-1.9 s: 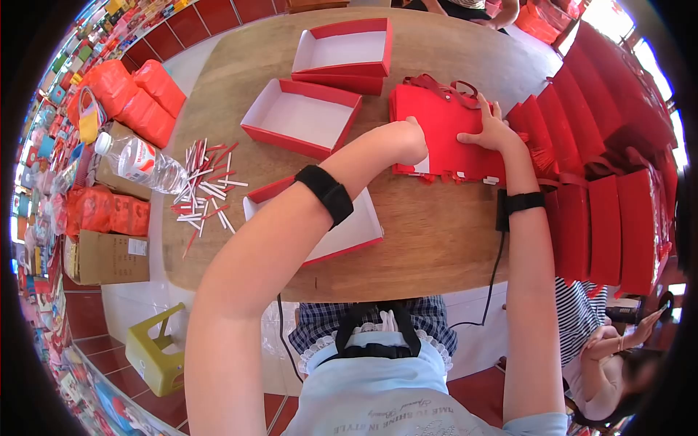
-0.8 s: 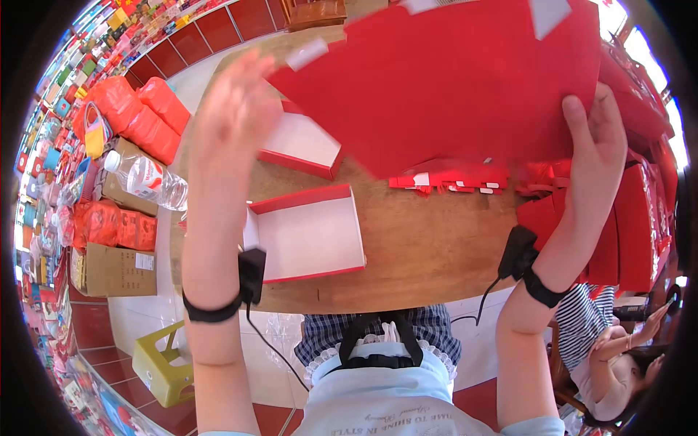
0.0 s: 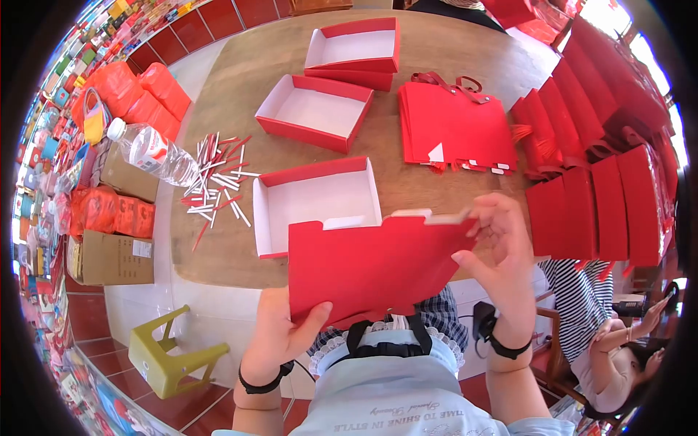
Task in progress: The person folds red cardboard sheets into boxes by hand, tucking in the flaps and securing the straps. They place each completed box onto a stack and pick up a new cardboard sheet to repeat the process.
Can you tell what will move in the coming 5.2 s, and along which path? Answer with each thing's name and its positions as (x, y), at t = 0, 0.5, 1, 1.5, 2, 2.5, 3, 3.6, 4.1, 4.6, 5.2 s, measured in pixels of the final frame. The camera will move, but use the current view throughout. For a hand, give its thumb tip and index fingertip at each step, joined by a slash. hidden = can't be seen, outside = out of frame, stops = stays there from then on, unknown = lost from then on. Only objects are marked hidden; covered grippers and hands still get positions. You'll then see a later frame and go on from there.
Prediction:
red cardboard gift bag with gold print: (376, 267) (385, 320) (382, 329) (386, 278) (424, 276) (429, 264) (410, 223) (383, 182) (395, 192) (402, 204) (401, 203)
red cardboard tray with white inside: (316, 205) (316, 205) (316, 205) (316, 205) (316, 205) (309, 197) (287, 151) (290, 131) stops
left hand: (328, 304)/(329, 293) (349, 340)/(370, 297) (354, 334)/(375, 299) (326, 296)/(323, 269) (333, 300)/(322, 268) (286, 242)/(277, 227) (256, 185)/(250, 171) (307, 198)/(306, 163) (320, 212)/(310, 175) (339, 216)/(326, 175) (340, 210)/(344, 188)
right hand: (454, 259)/(481, 193) (423, 347)/(421, 335) (440, 357)/(433, 343) (453, 290)/(446, 271) (497, 282)/(495, 261) (504, 264)/(497, 243) (482, 227)/(476, 211) (448, 220)/(451, 181) (504, 201)/(472, 163) (472, 203)/(482, 172) (481, 197)/(471, 182)

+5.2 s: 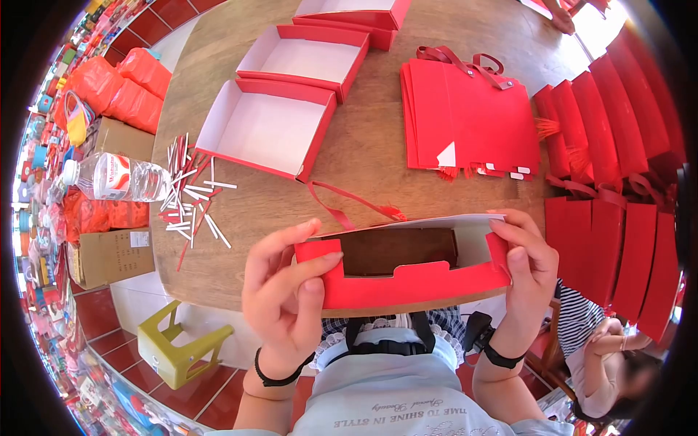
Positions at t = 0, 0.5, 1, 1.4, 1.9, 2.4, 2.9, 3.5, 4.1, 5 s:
red cardboard gift bag with gold print: (401, 264) (403, 266) (398, 277) (402, 280) (403, 274) (336, 332) (198, 310) (225, 274) (195, 290) (254, 274)
red cardboard tray with white inside: (267, 128) (267, 128) (267, 128) (267, 128) (267, 128) (267, 128) (260, 124) (392, 93) (313, 210) hidden
left hand: (322, 275)/(326, 246) (319, 273)/(342, 255) (358, 289)/(350, 252) (343, 280)/(354, 253) (382, 340)/(331, 220) (295, 363)/(274, 310) (172, 313)/(156, 292) (236, 330)/(215, 306) (238, 328)/(217, 297) (279, 344)/(264, 319)
right hand: (504, 251)/(494, 225) (497, 253)/(491, 237) (462, 273)/(471, 231) (468, 262)/(467, 233) (529, 267)/(491, 172) (465, 381)/(399, 234) (275, 180)/(283, 169) (517, 200)/(485, 178) (486, 249)/(426, 263) (330, 259)/(310, 201)

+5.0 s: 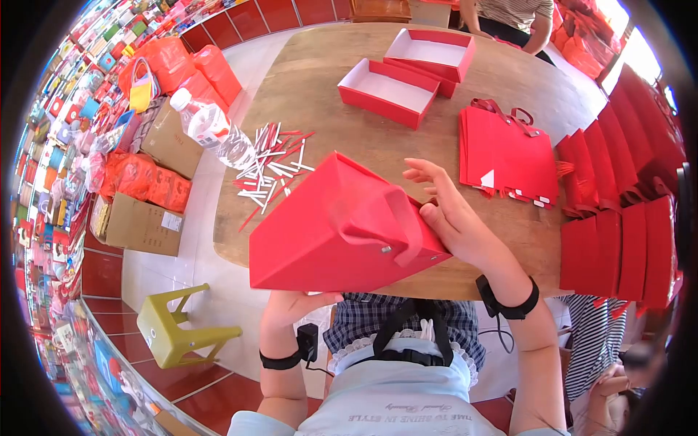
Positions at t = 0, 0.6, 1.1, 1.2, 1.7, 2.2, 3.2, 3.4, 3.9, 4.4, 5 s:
red cardboard gift bag with gold print: (338, 229) (379, 192) (371, 167) stops
red cardboard gift bag with gold print: (506, 155) (506, 155) (506, 155) (506, 155) (506, 155) (506, 155) (530, 171) (526, 180) (523, 191) (510, 172) (449, 269)
left hand: (337, 301)/(333, 271) (340, 222)/(360, 182) (347, 222)/(349, 169) (353, 222)/(348, 169) (392, 239)/(393, 188) (397, 252)/(400, 204) (482, 262)/(485, 228) (508, 227)/(507, 210) (490, 207)/(487, 196) (502, 232)/(501, 226) (390, 259)/(384, 221)
right hand: (418, 207)/(413, 165) (453, 183)/(438, 174) (452, 172)/(457, 133) (476, 180)/(486, 129) (468, 185)/(484, 141) (467, 178)/(485, 141) (524, 222)/(526, 201) (506, 231)/(514, 214) (496, 247)/(508, 228) (522, 264)/(530, 241) (508, 299)/(502, 276)

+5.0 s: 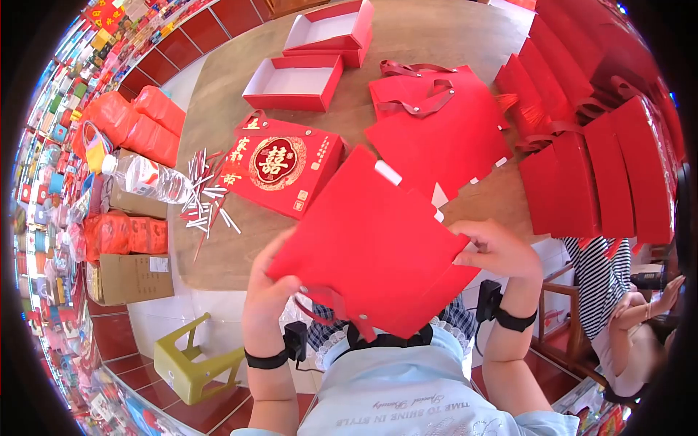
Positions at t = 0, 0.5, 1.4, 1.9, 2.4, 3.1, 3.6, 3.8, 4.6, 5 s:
red cardboard gift bag with gold print: (371, 249) (381, 296) (376, 329) (389, 328) (386, 257) (360, 235) (359, 237) (366, 243) (358, 241) (356, 237)
left hand: (286, 257)/(289, 217) (346, 310)/(358, 291) (324, 328)/(371, 289) (362, 315)/(382, 282) (331, 286)/(313, 253) (292, 288)/(273, 210) (302, 259)/(282, 222) (308, 260)/(285, 229) (286, 256)/(299, 239) (294, 252)/(289, 223)
right hand: (460, 263)/(446, 239) (419, 279)/(409, 232) (433, 335)/(429, 324) (461, 343)/(461, 327) (453, 261)/(455, 242) (451, 257)/(446, 180) (455, 224)/(458, 191) (443, 224)/(454, 200) (458, 211)/(430, 197) (429, 218)/(417, 195)

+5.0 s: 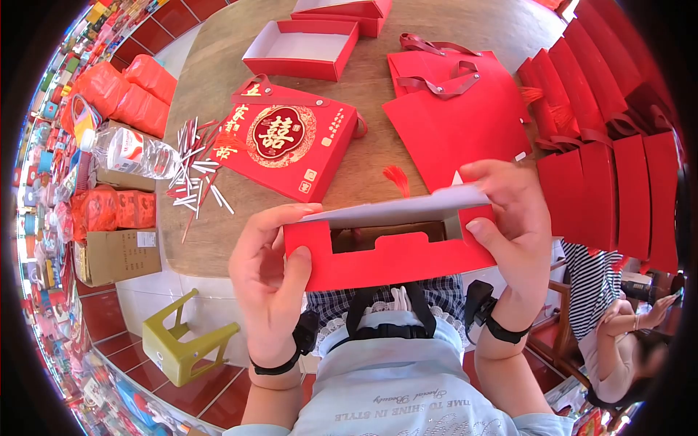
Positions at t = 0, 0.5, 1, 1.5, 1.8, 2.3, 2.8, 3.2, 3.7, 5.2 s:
red cardboard gift bag with gold print: (393, 242) (392, 254) (394, 260) (394, 254) (409, 261) (334, 241) (220, 181) (222, 185) (200, 209) (224, 207)
red cardboard tray with white inside: (301, 49) (301, 49) (301, 49) (301, 49) (301, 49) (301, 49) (301, 49) (297, 47) (308, 54) (290, 192)
left hand: (306, 250)/(302, 215) (316, 262)/(318, 256) (345, 267)/(342, 235) (372, 307)/(330, 194) (366, 314)/(351, 240) (277, 289)/(181, 236) (177, 218)/(190, 198) (166, 216)/(183, 196) (156, 210)/(177, 194) (176, 201)/(195, 191)
right hand: (471, 222)/(466, 195) (469, 248)/(476, 229) (448, 250)/(448, 216) (498, 224)/(456, 157) (518, 241)/(462, 151) (409, 228)/(379, 148) (239, 143)/(244, 121) (304, 65)/(308, 58) outside (309, 120)/(393, 91)

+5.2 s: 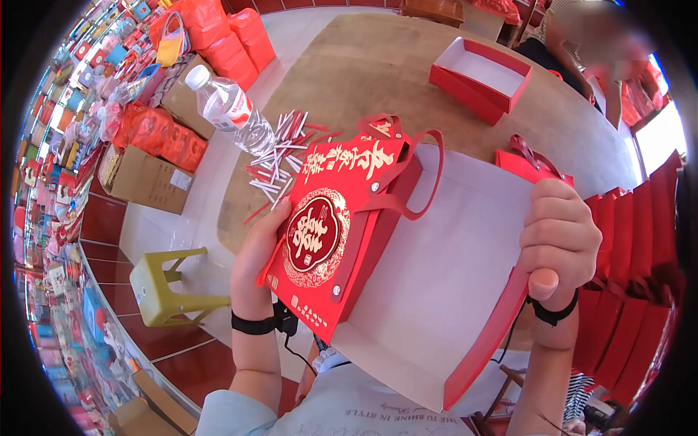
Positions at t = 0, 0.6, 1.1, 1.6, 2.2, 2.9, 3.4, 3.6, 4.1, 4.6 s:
red cardboard gift bag with gold print: (382, 129) (382, 129) (382, 129) (382, 129) hidden hidden hidden (416, 167) (363, 96) (369, 87)
red cardboard gift bag with gold print: (333, 231) (331, 223) (350, 230) (389, 239) (396, 216) (398, 177) (423, 150) (414, 108) (367, 57) (379, 46)
red cardboard tray with white inside: (442, 278) (432, 268) (430, 284) (448, 264) hidden hidden hidden hidden hidden hidden
left hand: (286, 202)/(308, 201) (284, 190)/(304, 194) (305, 193)/(326, 191) (338, 200)/(357, 185) (332, 211)/(342, 182) (350, 203)/(315, 170) (385, 198)/(364, 160) (374, 110)/(381, 112) (327, 55)/(335, 58) (322, 43)/(317, 43)
right hand: (535, 301)/(538, 256) (512, 305)/(529, 266) (481, 277)/(508, 255) (442, 222)/(480, 184) (513, 188)/(549, 113) (418, 130)/(421, 94) (467, 141)/(462, 173) (457, 105)/(454, 142) (391, 59)/(391, 80) (393, 60)/(409, 80)

